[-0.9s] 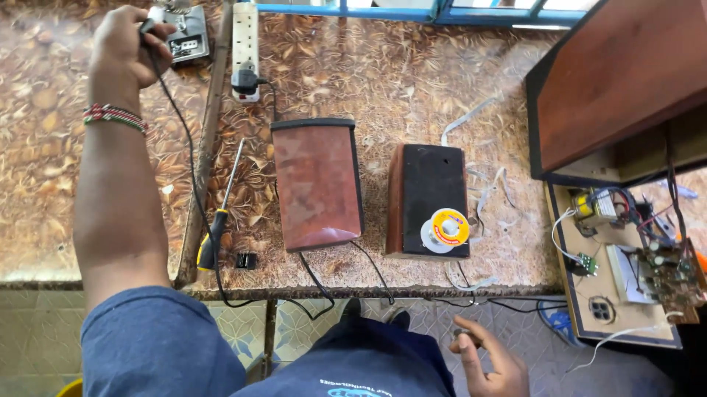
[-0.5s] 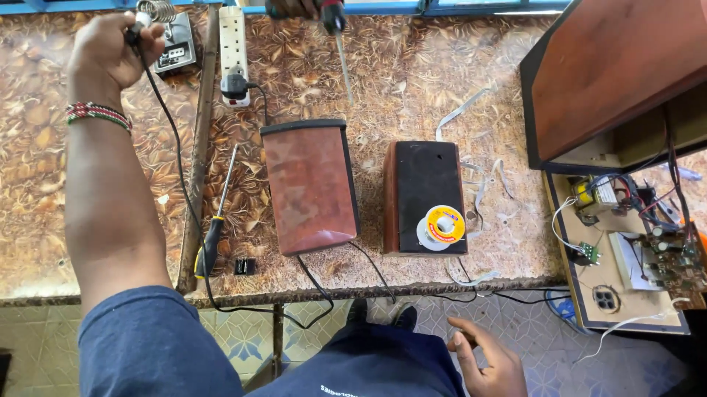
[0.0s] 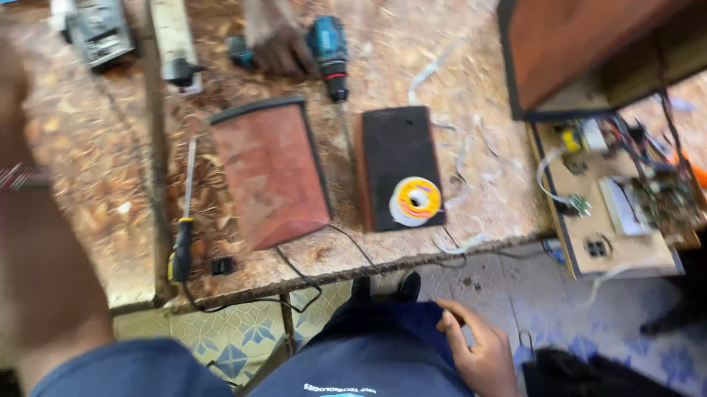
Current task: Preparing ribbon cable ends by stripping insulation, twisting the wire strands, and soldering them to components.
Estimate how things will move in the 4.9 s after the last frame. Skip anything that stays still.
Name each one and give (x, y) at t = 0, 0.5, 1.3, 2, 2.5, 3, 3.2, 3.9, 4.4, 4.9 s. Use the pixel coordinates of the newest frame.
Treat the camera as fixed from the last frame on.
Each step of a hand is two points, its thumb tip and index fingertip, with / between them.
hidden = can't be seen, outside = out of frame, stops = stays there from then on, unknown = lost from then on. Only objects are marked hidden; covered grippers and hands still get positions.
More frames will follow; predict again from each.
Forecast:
thin white wire lead: (611, 272) (611, 272) (575, 287) (637, 304) (672, 283) (672, 286) (670, 289) (672, 292) (645, 297) (641, 294)
right hand: (448, 315)/(440, 303) (676, 309)/(655, 300) (596, 308)/(584, 304) (667, 346)/(612, 316) (652, 294)/(658, 286) (660, 298)/(659, 302) (656, 299)/(656, 302) (646, 307)/(644, 313) (677, 314)/(659, 317) (704, 318)/(705, 327)

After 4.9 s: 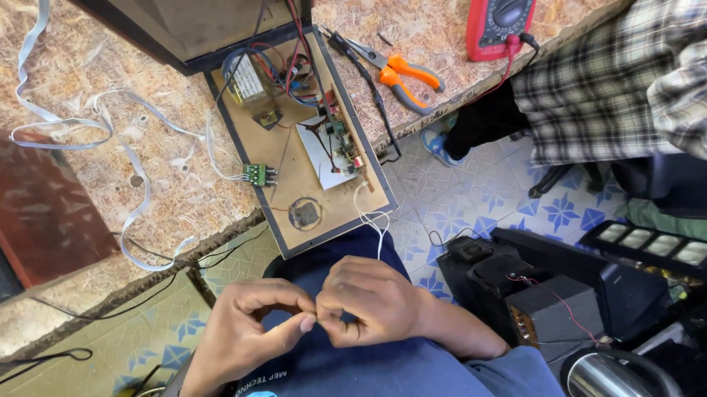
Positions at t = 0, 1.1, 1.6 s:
thin white wire lead: (381, 238) (336, 274) (275, 265)
left hand: (316, 318)/(319, 319) (255, 272)/(268, 284) (194, 263)/(199, 255)
right hand: (315, 309)/(327, 314) (366, 120)/(350, 110) (382, 193)/(378, 179)

